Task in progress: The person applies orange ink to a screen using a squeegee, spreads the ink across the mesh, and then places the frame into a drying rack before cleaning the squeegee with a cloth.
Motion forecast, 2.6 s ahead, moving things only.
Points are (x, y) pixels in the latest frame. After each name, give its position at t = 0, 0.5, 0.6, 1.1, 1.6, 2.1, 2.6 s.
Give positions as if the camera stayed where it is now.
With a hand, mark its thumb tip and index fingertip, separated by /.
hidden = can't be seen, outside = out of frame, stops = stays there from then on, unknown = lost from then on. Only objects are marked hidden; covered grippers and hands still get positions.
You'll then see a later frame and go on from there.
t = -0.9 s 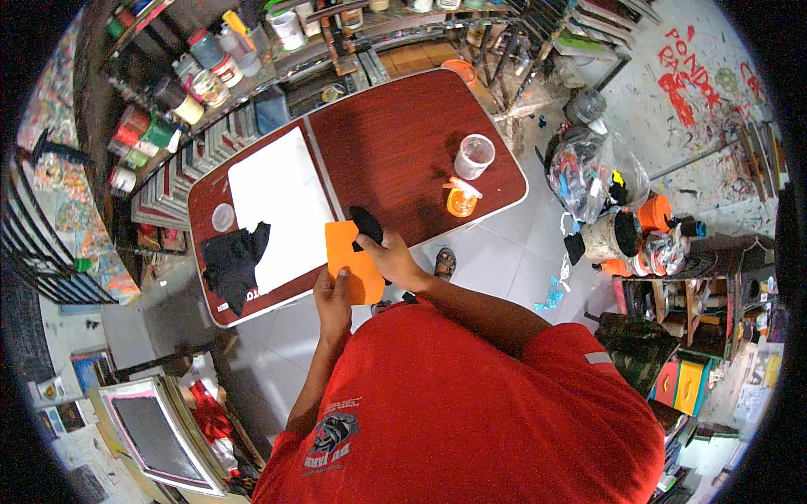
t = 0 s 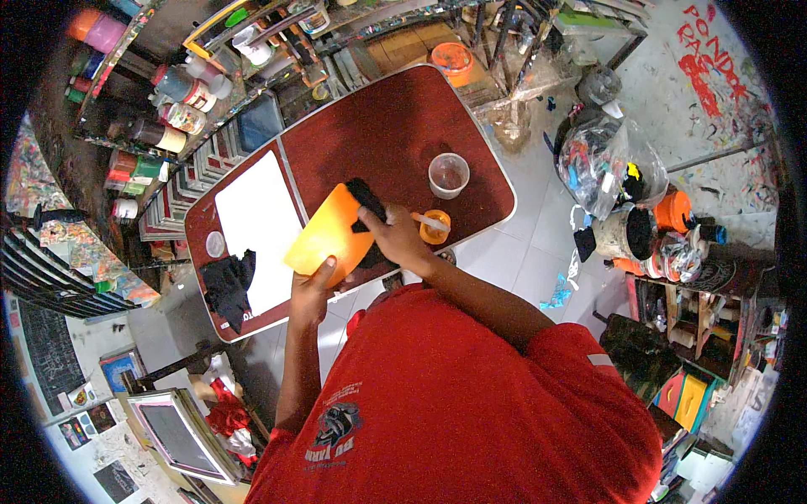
orange plastic squeegee: (328, 237) (347, 233) (333, 239) (303, 250) (311, 250) (298, 241) (295, 251)
small black wiping cloth: (366, 204) (374, 170) (406, 165) (297, 204) (275, 237) (332, 235) (355, 231)
left hand: (332, 258)/(331, 246) (331, 249)/(339, 245) (326, 252)/(332, 242) (314, 261)/(321, 246) (301, 265)/(306, 250) (292, 258)/(292, 246) (298, 266)/(297, 257)
right hand: (362, 212)/(367, 215) (382, 172)/(388, 176) (397, 150)/(402, 158) (310, 235)/(305, 205) (280, 243)/(285, 225) (325, 212)/(317, 227) (365, 208)/(354, 220)

